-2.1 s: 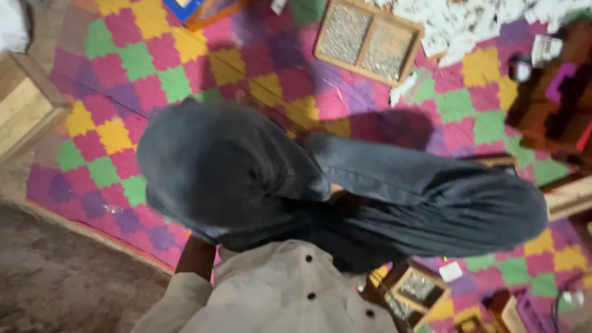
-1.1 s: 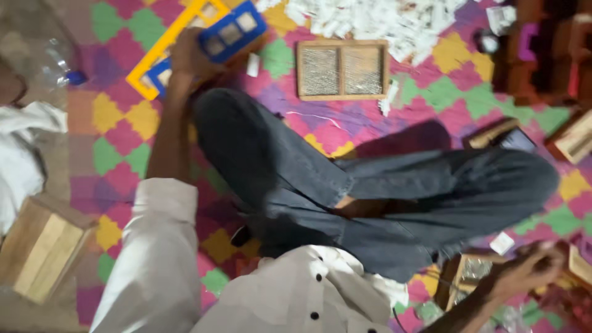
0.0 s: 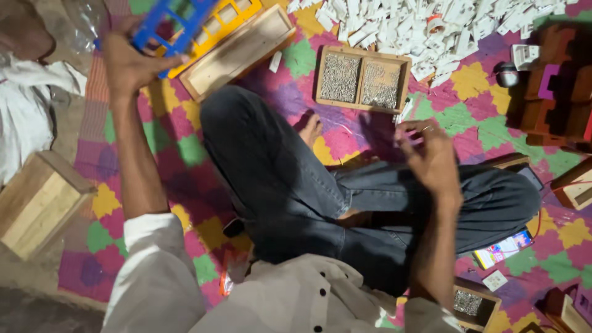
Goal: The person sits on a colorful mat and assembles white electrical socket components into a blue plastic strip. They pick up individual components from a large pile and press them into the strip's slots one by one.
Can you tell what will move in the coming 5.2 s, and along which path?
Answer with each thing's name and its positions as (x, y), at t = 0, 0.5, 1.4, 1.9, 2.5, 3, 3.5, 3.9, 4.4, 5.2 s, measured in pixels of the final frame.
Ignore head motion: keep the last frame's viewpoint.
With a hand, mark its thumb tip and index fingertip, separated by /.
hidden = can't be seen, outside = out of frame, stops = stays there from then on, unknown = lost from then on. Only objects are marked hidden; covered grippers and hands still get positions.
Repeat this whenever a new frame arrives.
blue plastic strip with square slots: (178, 17) outside outside outside outside (407, 37) (407, 50) (376, 18) (378, 24) (408, 47)
two-compartment wooden tray of screws: (363, 80) (367, 77) (369, 115) (369, 115) (369, 115) (369, 115) (369, 115) (377, 115) stops
white square socket: hidden hidden hidden hidden (450, 65) (402, 92) (381, 86) (370, 67) (375, 85) (381, 97)
left hand: (184, 59)/(157, 24) outside outside outside (374, 39)/(370, 12) (374, 62)/(385, 68) (388, 90)/(392, 73) (379, 80)/(357, 47) (376, 104)/(374, 72) (378, 116)/(385, 84)
right hand: (398, 136)/(404, 129) (358, 61)/(364, 45) unknown

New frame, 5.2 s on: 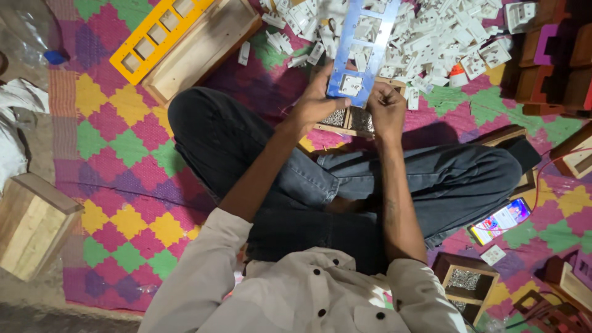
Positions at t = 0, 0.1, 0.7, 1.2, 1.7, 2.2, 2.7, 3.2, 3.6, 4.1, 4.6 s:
blue plastic strip with square slots: (368, 31) (367, 34) (371, 38) (364, 35) (377, 40) (360, 26) (347, 26) (339, 17) (400, 30) (360, 31) (359, 34)
white square socket: (351, 85) (351, 88) (351, 87) (352, 84) (355, 87) (349, 77) (336, 79) (335, 83) hidden hidden hidden
small white rectangular switch: hidden hidden hidden hidden hidden hidden hidden (424, 45) (364, 80) (343, 74) (343, 76)
left hand: (350, 105)/(352, 72) (350, 105)/(353, 74) (350, 101)/(351, 71) (353, 101)/(351, 70) (352, 99)/(343, 63) (348, 91)/(346, 63) (338, 91)/(336, 58) (349, 76)/(337, 56) (366, 102)/(359, 66) (352, 86)/(346, 65) (353, 88)/(349, 69)
right hand: (366, 90)/(363, 88) (365, 93)/(361, 89) (390, 87)/(378, 98) (372, 107)/(373, 103) (366, 90)/(366, 87) (348, 98)/(363, 86) (370, 86)/(382, 80) (421, 56)/(420, 46) (384, 93)/(380, 78) (346, 112)/(344, 101) (361, 98)/(360, 92)

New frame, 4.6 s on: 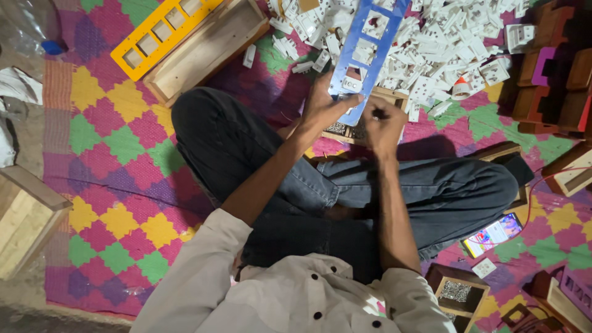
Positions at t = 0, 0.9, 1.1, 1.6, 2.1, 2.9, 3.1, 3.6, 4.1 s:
blue plastic strip with square slots: (369, 44) (390, 36) (393, 41) (373, 33) (369, 44) (380, 56) (365, 51) (356, 50) (342, 40)
white square socket: hidden (352, 113) (353, 115) hidden hidden hidden (345, 109) (340, 105) (338, 96)
small white rectangular switch: (352, 84) (360, 89) (361, 90) (350, 85) (350, 90) (355, 97) (351, 88) (345, 86) (337, 74)
left hand: (361, 97)/(358, 77) (367, 104)/(368, 85) (368, 106)/(369, 87) (355, 96)/(355, 78) (355, 99)/(356, 86) (358, 105)/(358, 91) (350, 96)/(354, 85) (345, 90)/(349, 79) (343, 80)/(340, 64)
right hand: (367, 106)/(366, 100) (374, 100)/(374, 94) (380, 98)/(378, 91) (364, 121)/(368, 117) (370, 116)/(377, 112) (366, 106)/(364, 101) (359, 106)/(363, 97) (352, 103)/(362, 91) (362, 88)/(370, 78)

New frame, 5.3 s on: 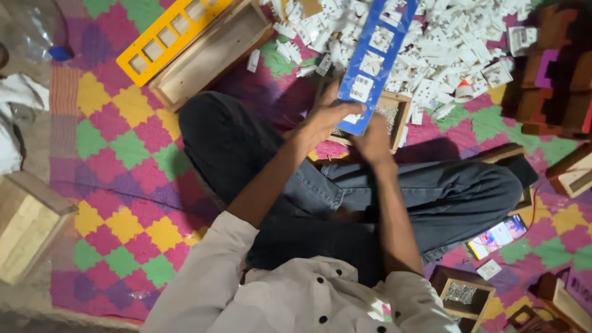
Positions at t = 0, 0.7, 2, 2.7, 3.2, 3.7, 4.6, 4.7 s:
blue plastic strip with square slots: (376, 57) (383, 72) (370, 71) (374, 78) (375, 74) stops
small white rectangular switch: (364, 83) (367, 94) (361, 91) (366, 95) (365, 92) stops
left hand: (362, 110)/(361, 76) (362, 115)/(367, 92) (362, 114)/(364, 93) (364, 117)/(367, 95) (362, 110)/(366, 89) stops
right hand: (353, 122)/(353, 109) (367, 102)/(363, 94) (380, 127)/(381, 115) (390, 99)/(390, 98) (379, 101)/(377, 94) (380, 98)/(380, 95) (393, 93)/(383, 90) (391, 95)/(385, 94)

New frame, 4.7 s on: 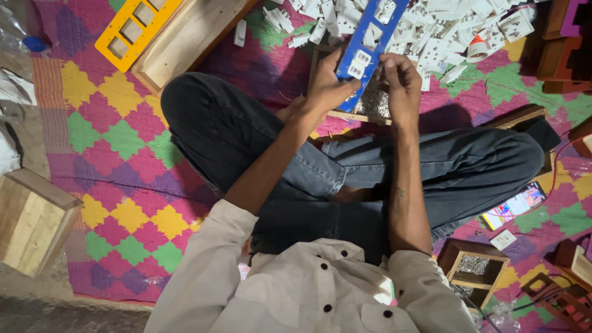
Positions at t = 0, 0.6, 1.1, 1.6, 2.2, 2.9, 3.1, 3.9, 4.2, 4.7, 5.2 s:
blue plastic strip with square slots: (372, 37) (372, 41) (372, 44) (361, 38) (362, 35) (341, 28) (355, 19) (376, 42) (349, 25) (354, 29) (380, 45)
white square socket: (351, 95) hidden hidden (344, 91) (343, 90) (349, 93) (348, 100) (347, 114) (344, 101) (341, 103) (348, 113)
small white rectangular switch: (357, 69) (355, 71) (355, 73) (351, 69) (350, 67) (346, 71) (350, 78) (356, 94) (347, 79) (346, 80) (359, 94)
small white rectangular switch: (363, 57) (361, 60) (361, 62) (354, 58) (355, 56) (344, 58) (352, 65) hidden hidden hidden hidden
white square socket: hidden hidden hidden hidden hidden hidden (427, 60) (370, 57) (348, 38) (352, 43) (373, 57)
left hand: (359, 79)/(359, 56) (359, 82)/(361, 56) (357, 80)/(358, 57) (354, 82)/(358, 65) (355, 81)/(357, 63) (349, 42)/(352, 38) (358, 49)/(355, 39) (372, 74)/(368, 36) (360, 52)/(351, 21) (360, 57)/(357, 33) (379, 74)/(381, 47)
right hand: (389, 62)/(381, 61) (374, 91)/(377, 86) (373, 71)/(371, 67) (367, 69)/(373, 65) (364, 70)/(372, 64) (430, 51)/(447, 42) (418, 60)/(431, 46) (404, 75)/(397, 40) (350, 98)/(354, 81) (365, 84)/(360, 79) (389, 64)/(382, 52)

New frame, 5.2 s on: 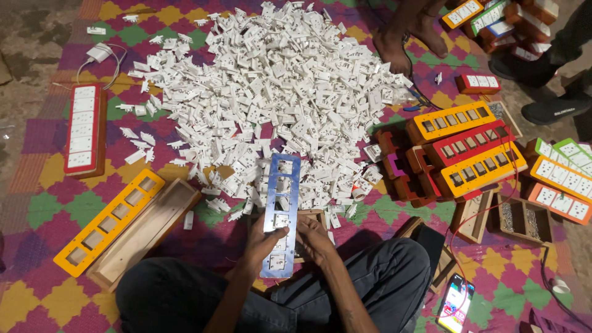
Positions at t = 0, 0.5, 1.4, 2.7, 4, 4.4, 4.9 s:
blue plastic strip with square slots: (281, 214) (280, 212) (272, 210) (270, 214) (286, 217) (270, 215) (265, 221)
white square socket: (277, 262) (275, 260) (275, 256) (273, 257) (266, 264) stops
small white rectangular switch: (279, 246) (278, 244) (275, 242) (272, 242) (272, 248) (267, 243) (268, 245)
white square socket: (280, 221) (280, 220) (273, 218) (270, 217) (283, 225) (271, 220) (266, 223)
left hand: (287, 230)/(283, 215) (286, 229)/(282, 214) (279, 224)/(273, 211) (277, 226)/(275, 214) (268, 214)/(291, 212) (256, 213)/(279, 213) (252, 214)/(271, 214)
right hand: (295, 224)/(289, 218) (293, 224)/(286, 226) (303, 227)/(305, 225) (282, 230)/(285, 220) (307, 216)/(306, 218) (338, 192)/(334, 189) (312, 183)/(311, 165)

